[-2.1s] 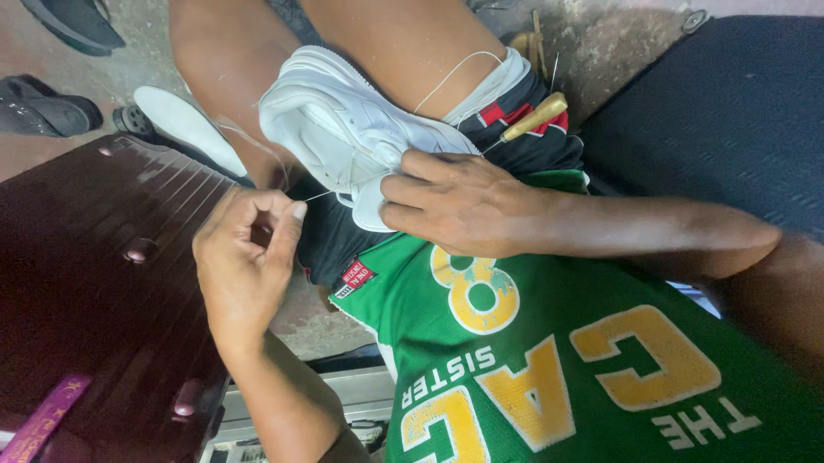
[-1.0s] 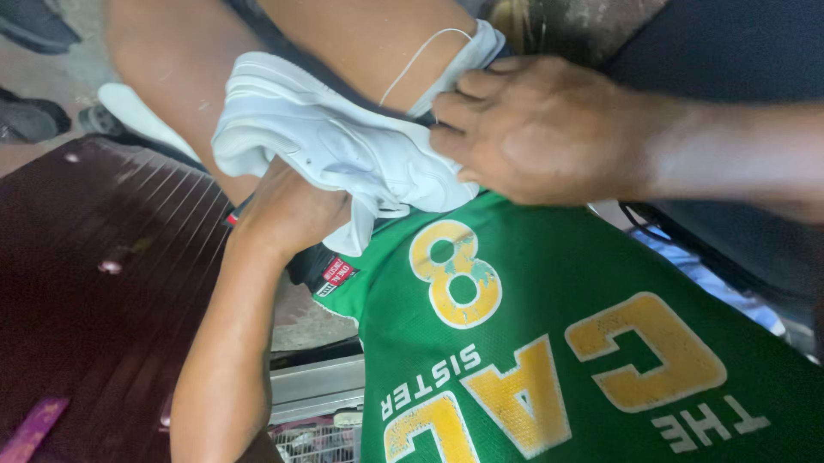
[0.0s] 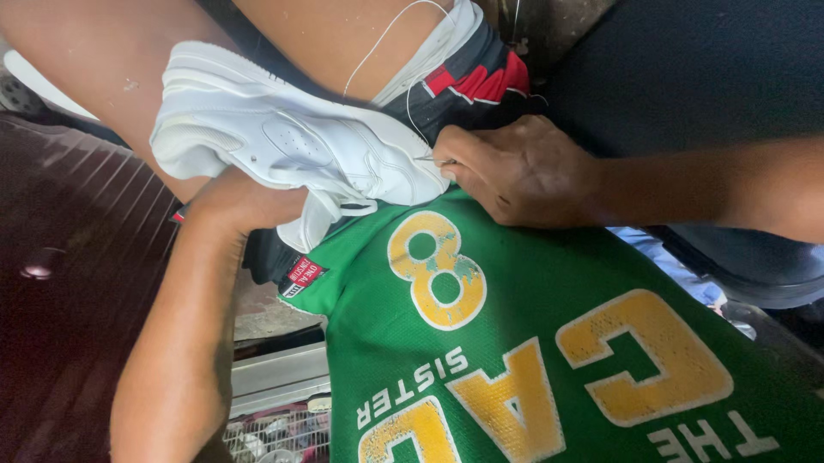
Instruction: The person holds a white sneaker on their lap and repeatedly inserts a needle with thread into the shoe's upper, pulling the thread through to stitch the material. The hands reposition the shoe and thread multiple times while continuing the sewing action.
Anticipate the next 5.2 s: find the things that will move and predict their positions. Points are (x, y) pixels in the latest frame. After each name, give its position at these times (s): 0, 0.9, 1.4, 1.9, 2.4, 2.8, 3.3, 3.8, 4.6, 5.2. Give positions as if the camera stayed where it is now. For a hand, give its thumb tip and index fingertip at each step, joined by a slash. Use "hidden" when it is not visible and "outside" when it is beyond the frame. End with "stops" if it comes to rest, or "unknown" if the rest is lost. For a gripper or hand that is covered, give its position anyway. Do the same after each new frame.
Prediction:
white sneaker: (296, 135) (286, 128) (270, 130) (249, 124) (256, 130) (253, 138) (252, 136) (263, 138) (311, 135) (292, 131)
wooden-handled sewing awl: (435, 159) (427, 159) hidden hidden hidden (477, 161) (425, 186) (441, 179) (462, 170) (462, 164)
white sewing thread: (380, 39) (377, 46) (382, 40) (381, 38) (383, 45) (384, 44) (403, 191) (414, 130) (431, 158) (432, 154)
left hand: (328, 180)/(328, 156) (325, 174)/(326, 155) (293, 175)/(300, 145) (390, 211)/(370, 181) (398, 169)/(391, 172) (378, 196)/(364, 155) (445, 209)/(375, 104) (447, 202)/(354, 90) (205, 147)/(207, 137) (206, 169)/(181, 201)
right hand: (453, 173)/(457, 164) (437, 165)/(458, 145) (456, 144)/(507, 101) (476, 125)/(528, 96) (439, 171)/(439, 138) (452, 198)/(453, 188) (413, 186)/(420, 162) unknown

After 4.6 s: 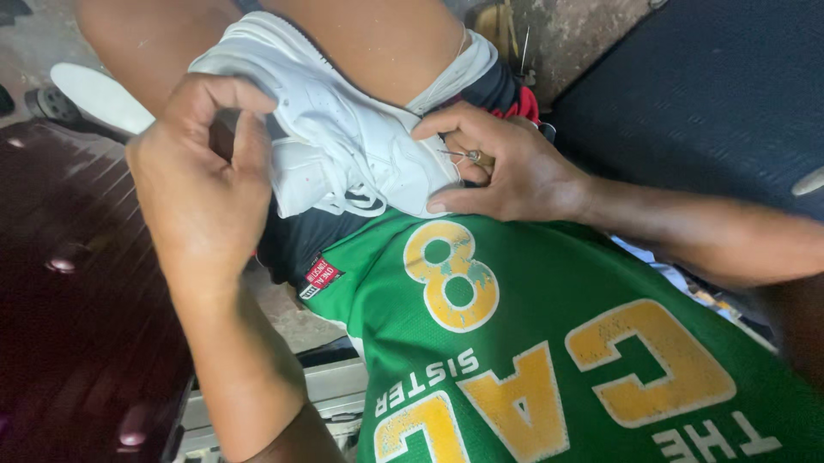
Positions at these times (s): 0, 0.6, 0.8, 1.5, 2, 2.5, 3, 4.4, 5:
white sneaker: (335, 122) (316, 118) (318, 124) (318, 122) (323, 120) (320, 115) (323, 123) (307, 127) (321, 120)
wooden-handled sewing awl: (474, 157) (473, 154) (476, 150) (472, 150) (474, 156) (473, 151) (465, 158) (465, 105) (425, 121)
white sewing thread: (444, 148) (444, 150) (226, 139) (151, 151) (138, 71) (177, 90) (169, 73) (460, 31) (173, 119)
left hand: (241, 119)/(244, 109) (234, 147)/(207, 174) (201, 135)/(184, 133) (16, 126)/(20, 181) (300, 171)/(296, 138) (188, 132)/(155, 180) (299, 162)/(297, 144) (335, 174)/(322, 141) (366, 182)/(350, 159)
right hand: (439, 206)/(419, 134) (437, 206)/(422, 133) (440, 203)/(424, 132) (434, 206)/(419, 134) (433, 205)/(418, 136) (434, 203)/(417, 133) (430, 206)/(414, 131) (433, 129)/(434, 144) (381, 130)/(421, 133)

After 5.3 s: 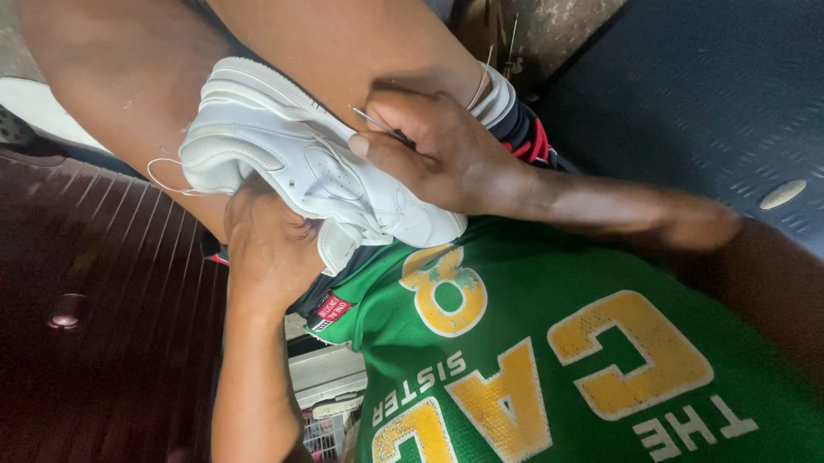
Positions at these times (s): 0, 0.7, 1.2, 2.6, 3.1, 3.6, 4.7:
white sneaker: (315, 157) (296, 160) (295, 171) (301, 156) (301, 149) (286, 153) (296, 164)
wooden-handled sewing awl: (397, 134) (509, 109) (448, 200) hidden hidden (419, 180) (497, 146)
white sewing thread: (161, 177) (431, 82) (408, 85) (408, 85) (408, 85) (408, 85) (265, 247)
left hand: (360, 211)/(345, 192) (305, 257)/(315, 191) (318, 251)/(317, 198) (364, 235)/(366, 181) (369, 239)/(371, 185) (301, 204)/(302, 191) (234, 236)/(248, 230)
right hand: (361, 148)/(393, 147) (464, 93)/(446, 94) (467, 201)/(432, 187) (448, 189)/(453, 179) (432, 206)/(420, 178) (430, 200)/(398, 160) (375, 248)/(353, 225)

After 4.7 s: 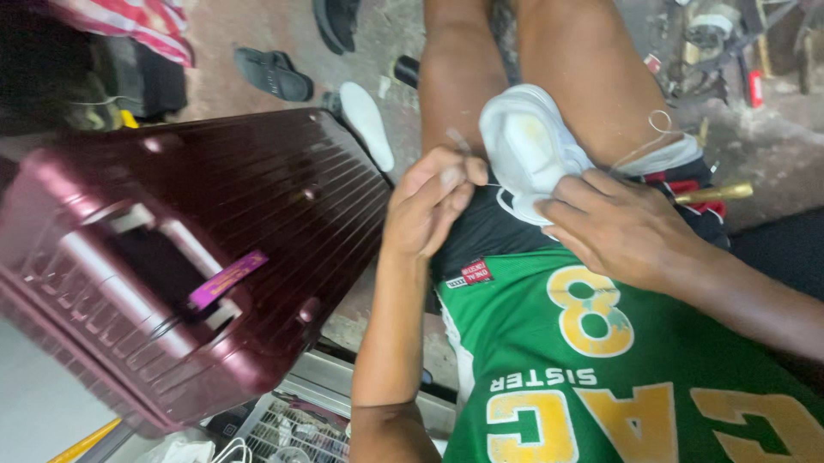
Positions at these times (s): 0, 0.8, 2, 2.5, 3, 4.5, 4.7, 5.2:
white sneaker: (534, 148) (521, 147) (511, 164) (502, 161) (502, 160) (542, 143) (580, 125) (554, 121)
wooden-handled sewing awl: (708, 194) (708, 194) (640, 203) (631, 203) (637, 203) hidden hidden (708, 204)
white sewing thread: (489, 185) (645, 137) (631, 130) (630, 128) (616, 135) (647, 135) (634, 131) (659, 116)
left hand: (465, 172)/(473, 174) (507, 218)/(495, 212) (509, 207)/(514, 195) (506, 200)/(509, 186) (510, 194)/(521, 182) (518, 171)/(522, 153) (534, 160)/(545, 137) (648, 188)/(648, 181)
right hand: (549, 237)/(544, 211) (549, 268)/(537, 241) (632, 226)/(637, 213) (625, 224)/(627, 216) (634, 224)/(635, 208) (696, 195)/(753, 193) (679, 210)/(735, 202) (665, 232)/(701, 213)

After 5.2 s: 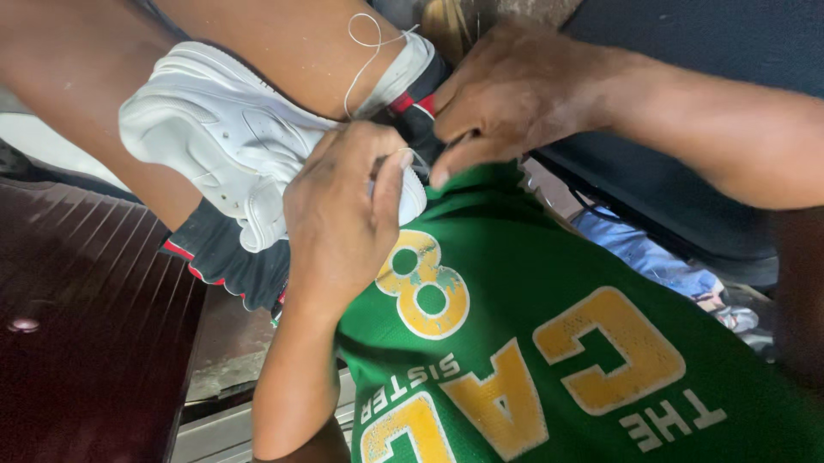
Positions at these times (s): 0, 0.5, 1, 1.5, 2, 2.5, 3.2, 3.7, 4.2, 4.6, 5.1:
white sneaker: (251, 135) (238, 150) (253, 144) (249, 150) (273, 165) (264, 161) (261, 176) (264, 182) (261, 175) stops
wooden-handled sewing awl: (466, 136) (452, 159) (455, 152) (458, 145) (462, 136) (428, 171) (431, 172) (430, 171) (429, 169) (424, 174) (424, 175)
white sewing thread: (366, 62) (395, 93) (405, 155) (375, 120) (404, 153) (351, 98) (343, 110) (342, 112) (328, 114) (343, 101) (349, 98)
left hand: (399, 158)/(392, 153) (344, 202)/(329, 125) (431, 223)/(350, 101) (422, 207)/(334, 84) (193, 211)/(209, 194) (235, 188)/(208, 208) (238, 196)/(200, 224) (197, 199)/(187, 176) (170, 205)/(170, 203) (262, 213)/(214, 226) (53, 200)/(40, 222)
right hand: (450, 177)/(475, 134) (429, 199)/(421, 186) (401, 146)/(405, 128) (474, 141)/(438, 98) (442, 165)/(405, 121) (392, 225)/(368, 154) (397, 223)/(371, 153) (395, 221)/(371, 152) (393, 222)/(368, 152) (391, 226)/(362, 161) (388, 224)/(361, 155)

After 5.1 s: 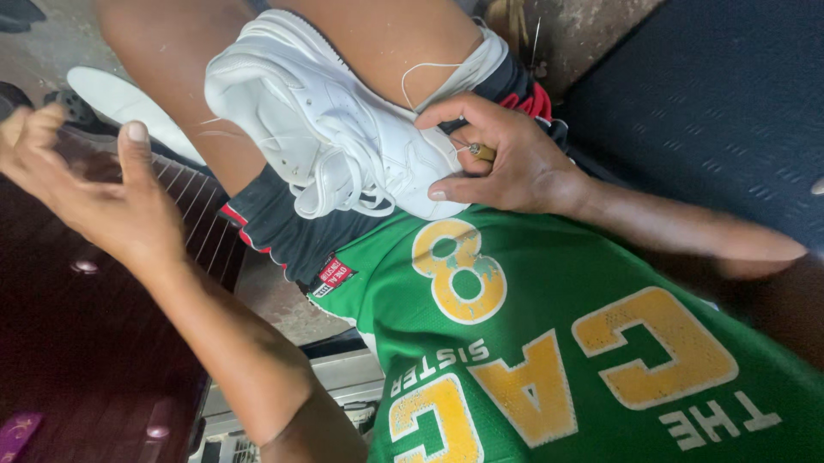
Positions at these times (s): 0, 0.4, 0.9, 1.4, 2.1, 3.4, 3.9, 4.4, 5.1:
white sneaker: (335, 122) (348, 116) (343, 119) (339, 115) (337, 116) (335, 116) (353, 107) (328, 130) (321, 133)
wooden-handled sewing awl: (480, 152) (483, 147) (515, 122) (454, 119) (483, 142) (387, 74) (409, 76) (503, 37) (429, 153)
white sewing thread: (412, 72) (416, 66) (414, 71) (445, 132) (455, 138) (209, 137) (472, 32) (429, 72) (420, 60)
left hand: (125, 133)/(112, 152) (329, 163)/(323, 141) (343, 166)/(318, 154) (333, 163)/(316, 136) (351, 181)/(339, 148) (353, 167)/(349, 151) (299, 135)/(280, 135) (340, 198)/(349, 171) (346, 206)/(351, 177)
right hand: (437, 197)/(421, 126) (442, 197)/(426, 125) (509, 173)/(470, 77) (447, 176)/(419, 112) (457, 190)/(426, 115) (370, 93)/(399, 111) (379, 88)/(399, 115) (474, 48)/(456, 29) (438, 165)/(392, 140)

